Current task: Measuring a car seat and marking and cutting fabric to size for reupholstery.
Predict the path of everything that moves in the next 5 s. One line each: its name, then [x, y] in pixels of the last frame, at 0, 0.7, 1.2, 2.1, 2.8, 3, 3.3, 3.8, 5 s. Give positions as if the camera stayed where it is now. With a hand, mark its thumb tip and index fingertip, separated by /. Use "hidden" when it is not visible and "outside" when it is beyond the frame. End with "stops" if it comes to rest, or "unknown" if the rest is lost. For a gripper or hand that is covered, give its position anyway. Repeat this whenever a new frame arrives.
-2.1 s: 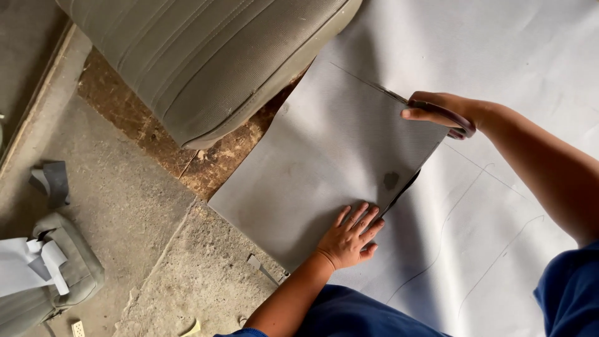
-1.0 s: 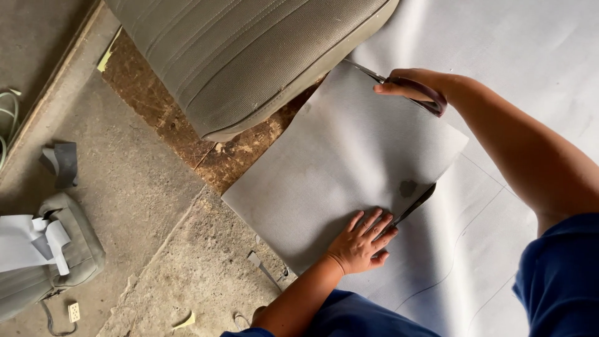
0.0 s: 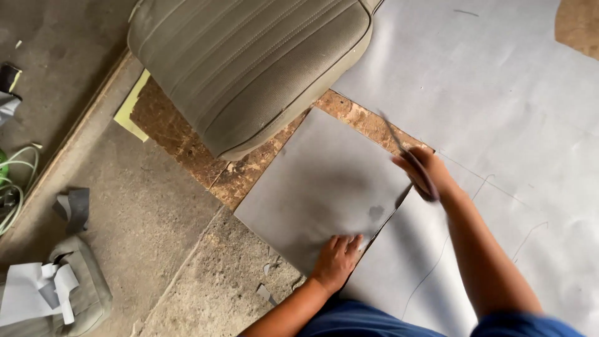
dark-handled scissors: [410, 159] [491, 282] [430, 262] [401, 220] [423, 271] [421, 312] outside outside outside
wide gray fabric panel: [320, 187] [293, 44] [291, 53] [238, 43] [185, 115] stops
large gray fabric sheet: [487, 131] [487, 131] [487, 131] [487, 131] [487, 131] [487, 131] [487, 131] outside outside
left hand: [350, 260]/[359, 235] outside [269, 50]/[259, 31] [259, 53]/[256, 25] [294, 222]/[299, 218] [312, 298]/[314, 287] [356, 307]/[336, 273] outside outside
right hand: [393, 160]/[406, 169] [474, 277]/[484, 276] [413, 255]/[429, 263] [388, 216]/[404, 222] [407, 259]/[424, 267] [405, 309]/[418, 306] outside outside outside

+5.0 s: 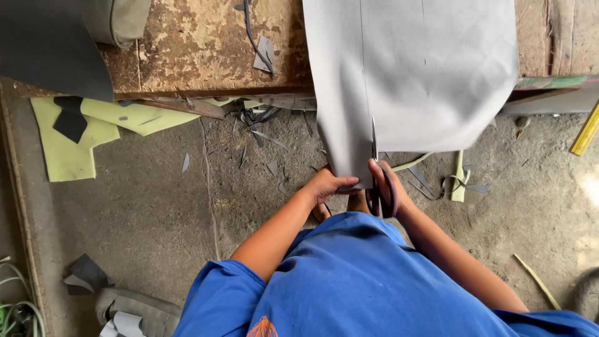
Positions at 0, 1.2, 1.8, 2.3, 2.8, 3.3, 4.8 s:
dark-handled scissors: [377, 168] [377, 69] outside outside outside outside outside
long gray fabric strip: [342, 103] [338, 76] [322, 69] [315, 77] [302, 75] outside outside
left hand: [362, 182]/[356, 168] [350, 204]/[346, 191] [327, 202]/[316, 178] [317, 209]/[306, 191] [283, 205]/[277, 189] outside outside
right hand: [373, 162]/[367, 175] [362, 54]/[366, 85] outside/[363, 12] outside outside outside outside

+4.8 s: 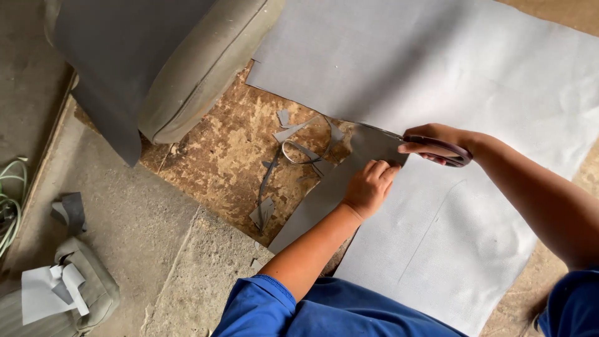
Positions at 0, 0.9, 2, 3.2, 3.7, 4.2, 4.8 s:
dark-handled scissors: [416, 142] [467, 168] [482, 169] outside outside outside outside
long gray fabric strip: [328, 195] hidden [197, 31] [215, 151] stops
large gray fabric sheet: [449, 103] [449, 103] [449, 103] [400, 300] [422, 270] [422, 270] outside
right hand: [401, 152]/[410, 155] [472, 165]/[453, 172] [473, 164]/[470, 169] outside outside outside outside

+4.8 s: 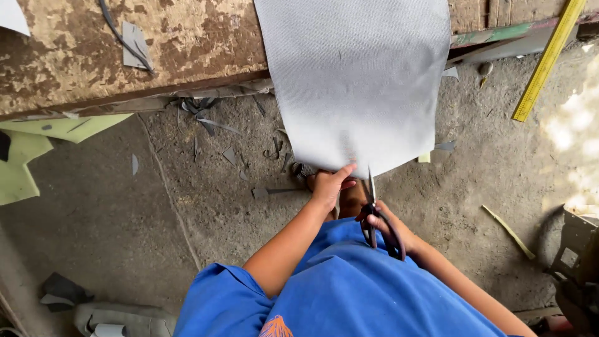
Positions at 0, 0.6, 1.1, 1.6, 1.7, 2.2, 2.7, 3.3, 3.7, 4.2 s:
dark-handled scissors: [373, 212] [371, 202] [375, 189] [366, 165] [363, 151] [354, 120] [342, 79] [321, 23] outside outside
long gray fabric strip: hidden hidden hidden [310, 94] [312, 99] [310, 91] [300, 95] [276, 98] [270, 103] [250, 99]
large gray fabric sheet: [356, 66] [359, 61] [363, 51] outside stops
left hand: [355, 166]/[348, 166] [356, 169]/[345, 169] [358, 177]/[349, 177] [357, 190]/[348, 187] [355, 196]/[346, 193] [343, 212]/[334, 200] [325, 229]/[314, 218] [286, 246]/[284, 233] [265, 262]/[263, 241] [241, 269]/[235, 250]
right hand: [363, 216]/[360, 204] [363, 207]/[362, 203] [365, 192]/[365, 200] [356, 160]/[355, 173] [350, 152]/[349, 163] [339, 114]/[341, 125] [328, 61]/[335, 88] outside/[310, 37] outside/[294, 17] outside

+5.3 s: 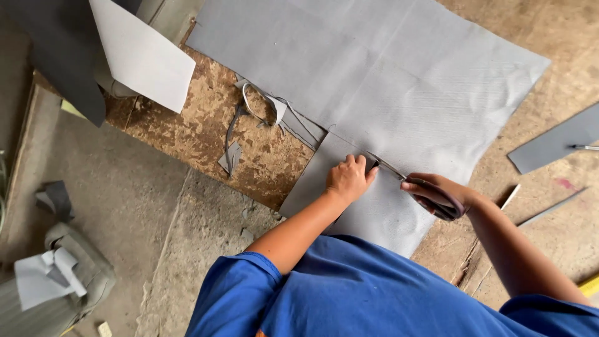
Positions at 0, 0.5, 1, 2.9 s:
dark-handled scissors: [412, 183] [396, 162] [370, 149] hidden
left hand: [375, 174]/[360, 167] [367, 172]/[365, 166] [370, 161]/[365, 152] outside
right hand: [402, 188]/[412, 201] [385, 169]/[395, 177] [365, 153]/[366, 160] unknown

